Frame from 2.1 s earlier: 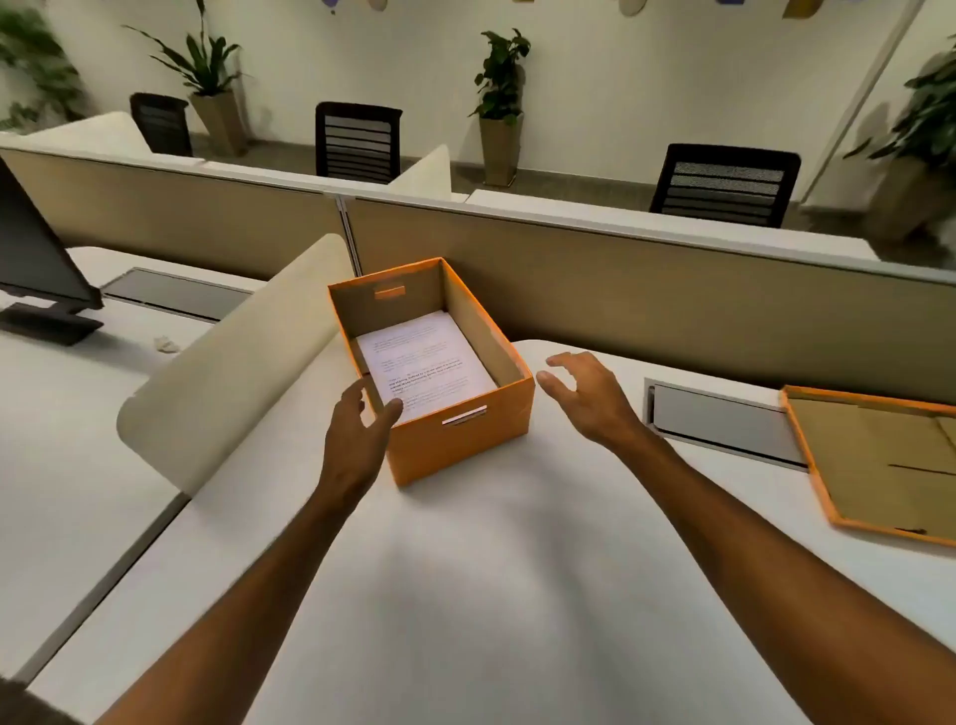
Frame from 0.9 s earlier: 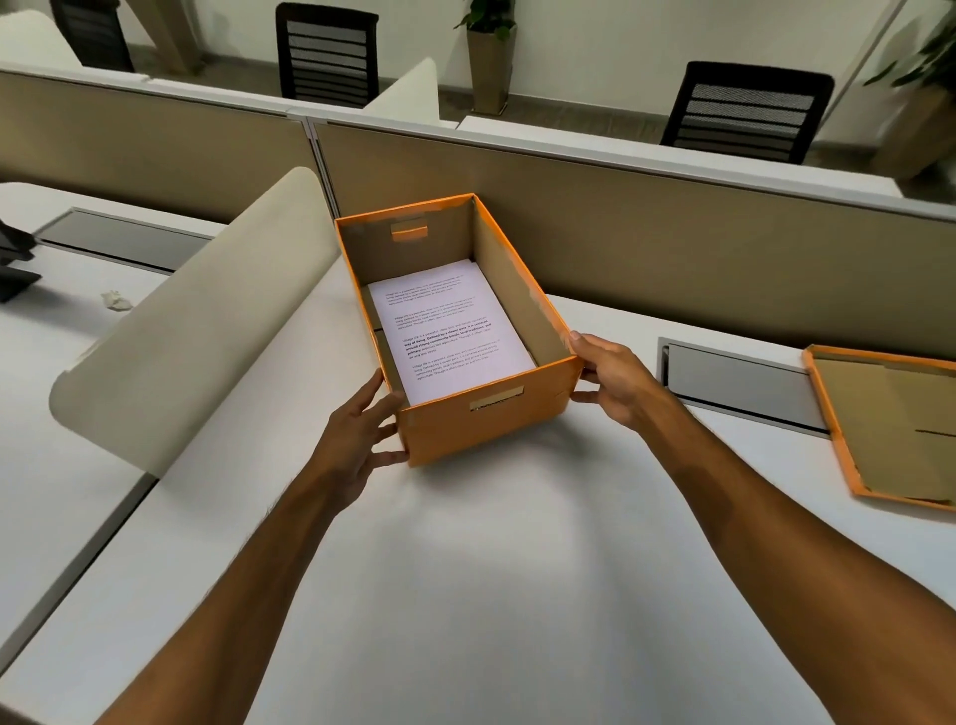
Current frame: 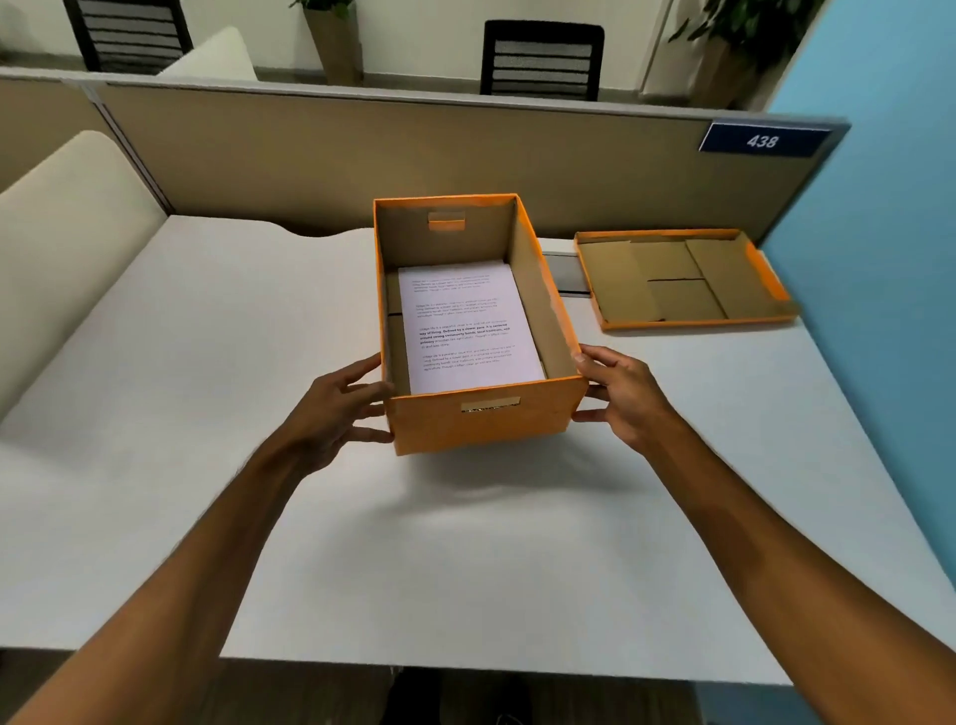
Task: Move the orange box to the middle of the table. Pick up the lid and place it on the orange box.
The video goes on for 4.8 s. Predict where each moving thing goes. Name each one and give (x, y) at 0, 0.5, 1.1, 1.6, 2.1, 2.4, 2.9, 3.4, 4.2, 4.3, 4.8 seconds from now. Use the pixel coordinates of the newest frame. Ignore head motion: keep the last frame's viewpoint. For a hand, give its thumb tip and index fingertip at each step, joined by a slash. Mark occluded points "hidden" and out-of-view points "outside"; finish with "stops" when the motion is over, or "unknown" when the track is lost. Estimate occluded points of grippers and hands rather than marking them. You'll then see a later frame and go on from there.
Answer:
orange cardboard box: (474, 326) (519, 397) (500, 452) (503, 465) (493, 460) stops
left hand: (395, 391)/(388, 360) (426, 487)/(426, 440) (390, 553)/(391, 500) (391, 560)/(391, 510) (413, 541)/(382, 479) (494, 528)/(466, 463) (655, 413)/(627, 364) (680, 306)/(647, 284) (616, 310)/(609, 313) (619, 312)/(615, 312) (646, 285)/(648, 286)
right hand: (580, 362)/(574, 351) (637, 471)/(633, 441) (614, 557)/(618, 519) (620, 576)/(622, 537) (644, 567)/(649, 540) (684, 550)/(684, 526) (722, 443)/(716, 429) (720, 350)/(716, 345) (701, 312)/(697, 320) (702, 314)/(701, 318) (734, 314)/(732, 306)

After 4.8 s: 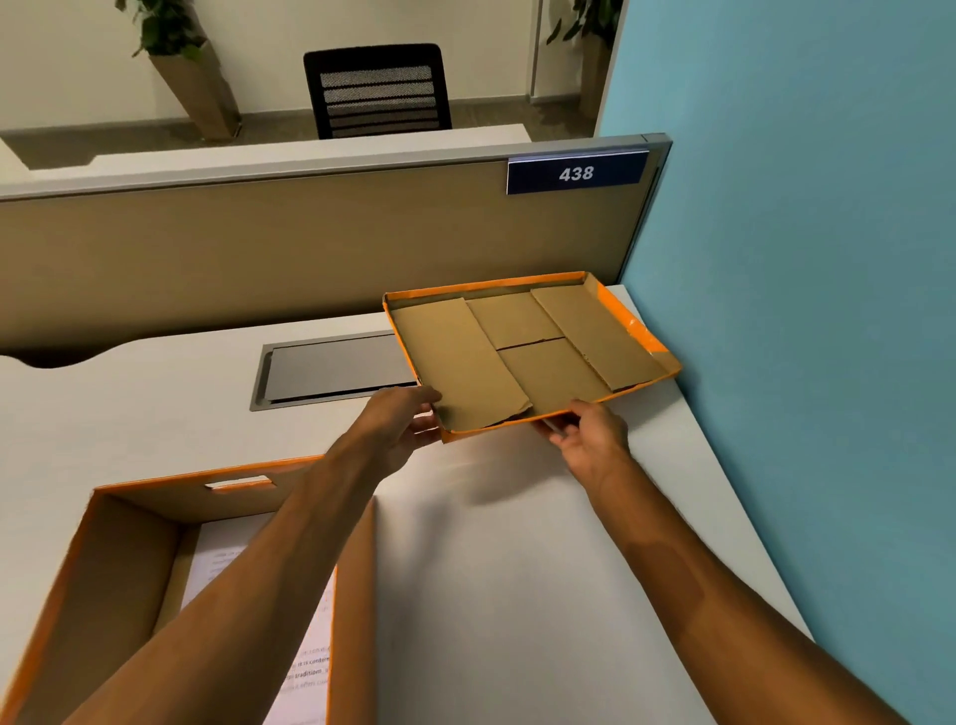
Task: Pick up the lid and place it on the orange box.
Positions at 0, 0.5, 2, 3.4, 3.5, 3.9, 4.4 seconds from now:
orange box lid: (527, 348) (443, 387) outside (99, 649) (98, 651) (91, 676) outside
left hand: (436, 397)/(442, 396) (335, 486)/(340, 457) outside outside outside outside outside
right hand: (562, 408)/(563, 392) (561, 435)/(547, 433) outside unknown

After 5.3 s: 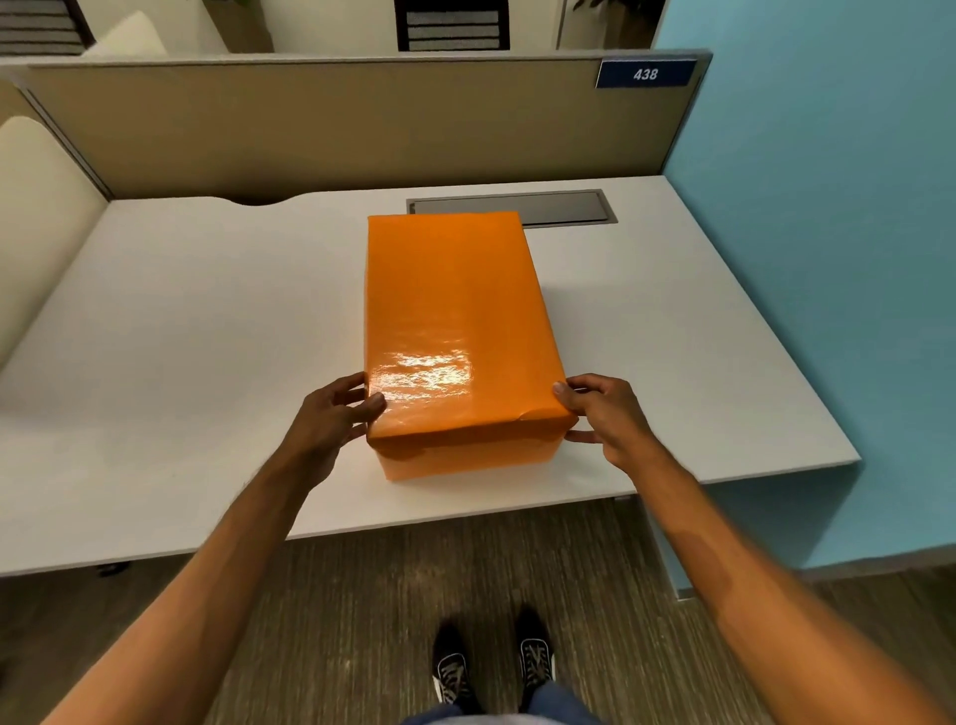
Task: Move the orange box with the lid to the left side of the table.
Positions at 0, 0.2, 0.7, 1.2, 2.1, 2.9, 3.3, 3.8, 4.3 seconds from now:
orange cardboard box: (471, 456) (471, 456) (471, 456) (471, 456) (471, 456) (471, 456) (472, 447) (473, 449) (431, 408)
orange box lid: (460, 318) (461, 319) (460, 320) (459, 328) (458, 339) (461, 324) (462, 323) (462, 320) (407, 281)
left hand: (380, 398)/(372, 374) (381, 398)/(370, 373) (377, 332)/(371, 323) (380, 251)/(382, 266) (383, 225)/(379, 233) (381, 279)/(370, 265) (387, 320)/(368, 294) (397, 327)/(370, 298) (338, 306)/(305, 268)
right hand: (555, 386)/(561, 381) (555, 386)/(559, 382) (544, 324)/(548, 319) (520, 241)/(521, 248) (512, 216)/(507, 221) (518, 259)/(524, 258) (531, 306)/(542, 287) (534, 307)/(542, 288) (477, 271)/(490, 248)

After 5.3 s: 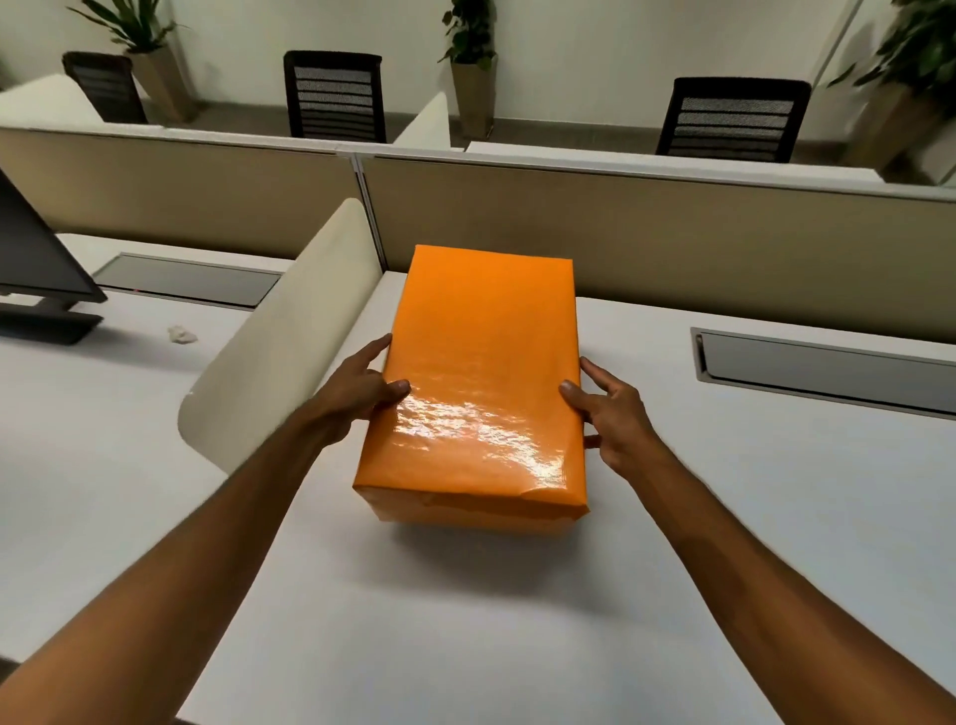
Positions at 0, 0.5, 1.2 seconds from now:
orange cardboard box: (472, 514) (410, 436) (394, 404)
orange box lid: (482, 366) (429, 316) (416, 294)
left hand: (406, 381)/(387, 335) (363, 324)/(351, 294) (353, 296)/(342, 274)
right hand: (558, 382)/(576, 358) (492, 328)/(513, 315) (473, 302)/(496, 292)

